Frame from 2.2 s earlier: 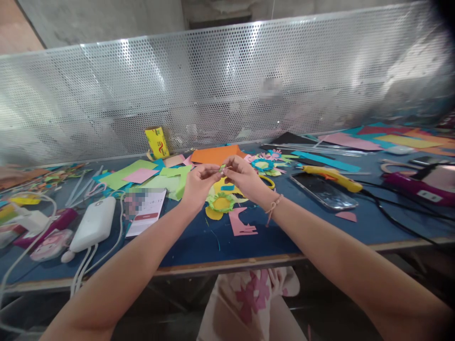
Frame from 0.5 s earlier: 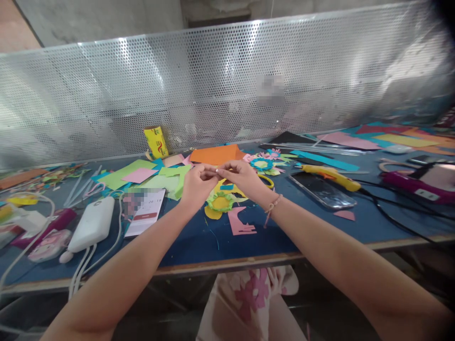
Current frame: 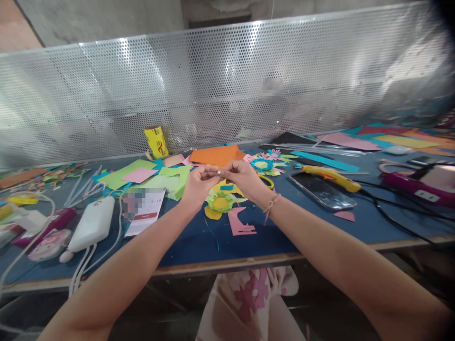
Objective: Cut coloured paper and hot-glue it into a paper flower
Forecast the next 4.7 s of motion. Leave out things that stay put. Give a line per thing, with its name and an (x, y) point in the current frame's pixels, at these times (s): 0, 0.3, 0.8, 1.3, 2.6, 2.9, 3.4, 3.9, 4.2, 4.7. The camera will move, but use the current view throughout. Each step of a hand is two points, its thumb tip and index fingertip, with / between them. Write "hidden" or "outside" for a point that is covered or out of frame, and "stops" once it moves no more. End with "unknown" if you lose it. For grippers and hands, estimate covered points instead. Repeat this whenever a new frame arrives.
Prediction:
left hand: (224, 177)/(219, 171) (221, 173)/(217, 170) (220, 176)/(218, 170) (217, 172)/(216, 168) stops
right hand: (217, 172)/(224, 175) (223, 163)/(222, 172) (218, 172)/(221, 177) (220, 173)/(217, 168) (220, 170)/(220, 170) (220, 170)/(220, 171) (219, 173)/(216, 169) (221, 174)/(213, 167) (222, 173)/(216, 171) (222, 172)/(216, 172)

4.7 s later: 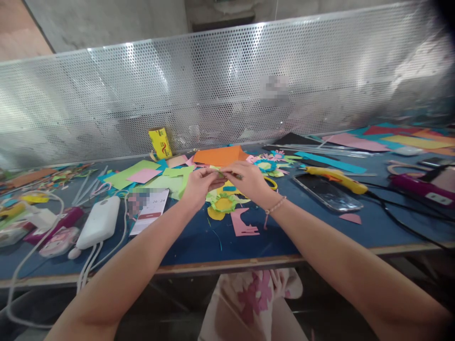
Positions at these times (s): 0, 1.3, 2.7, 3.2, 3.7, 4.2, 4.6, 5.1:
small light green paper petal: (215, 169) (218, 168) (220, 170) (221, 170) (220, 171) (217, 171) (233, 164) (230, 169)
left hand: (222, 173)/(221, 173) (225, 171)/(224, 172) (222, 169)/(222, 170) (224, 171)/(224, 171) (225, 172)/(221, 168) (222, 175)/(218, 169) (218, 186)/(217, 181) (221, 202)/(220, 198)
right hand: (225, 173)/(219, 173) (222, 170)/(222, 177) (226, 173)/(225, 175) (226, 173)/(226, 173) (225, 170)/(223, 166) (223, 176)/(218, 174) (234, 168)/(230, 164) (233, 173)/(233, 171)

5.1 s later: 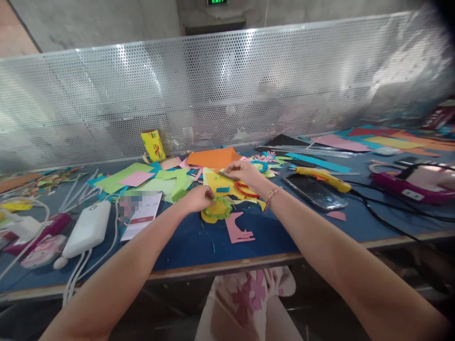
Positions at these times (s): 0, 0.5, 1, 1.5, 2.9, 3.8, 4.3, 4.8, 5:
small light green paper petal: (223, 170) (222, 172) (217, 173) (217, 175) (218, 178) (211, 177) (208, 176) (211, 181) (212, 188)
green and yellow paper flower: (217, 207) (210, 186) (210, 185) (211, 187) (211, 199) (203, 202) stops
yellow hot glue gun: (324, 177) (324, 177) (324, 177) (324, 177) (324, 177) (316, 174) (313, 172) (272, 170) (249, 169)
left hand: (214, 204)/(213, 199) (209, 181)/(208, 176) (210, 179)/(208, 174) (212, 181)/(211, 178) (221, 183)/(219, 183) (215, 182)/(215, 179) (211, 179)/(210, 178) (215, 182)/(212, 182) (216, 190)/(214, 190)
right hand: (226, 175)/(225, 172) (226, 173)/(227, 174) (225, 182)/(222, 177) (226, 183)/(220, 181) (224, 182)/(222, 178) (295, 169)/(296, 168) (314, 179)/(321, 180) unknown

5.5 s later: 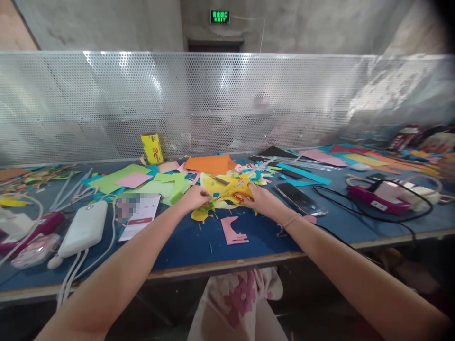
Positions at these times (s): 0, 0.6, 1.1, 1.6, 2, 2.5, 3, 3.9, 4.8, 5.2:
small light green paper petal: (212, 197) (212, 197) (212, 197) (212, 190) (208, 177) (208, 171) (223, 189) (218, 186) stops
green and yellow paper flower: (204, 207) (204, 207) (204, 207) (204, 207) (204, 207) (204, 207) (205, 204) (212, 189) stops
yellow hot glue gun: (235, 187) (235, 186) (235, 186) (289, 169) (311, 181) stops
left hand: (213, 200)/(212, 203) (213, 199)/(212, 202) (212, 198)/(212, 202) (214, 190)/(213, 190) (212, 179)/(208, 178) (208, 175)/(206, 173) (204, 203)/(201, 196) (213, 191)/(211, 185) stops
right hand: (244, 198)/(244, 192) (245, 197)/(245, 191) (245, 196)/(245, 191) (281, 175)/(286, 173) (251, 179)/(251, 178) (208, 173)/(208, 176) (221, 191)/(223, 193) (222, 191)/(217, 187) stops

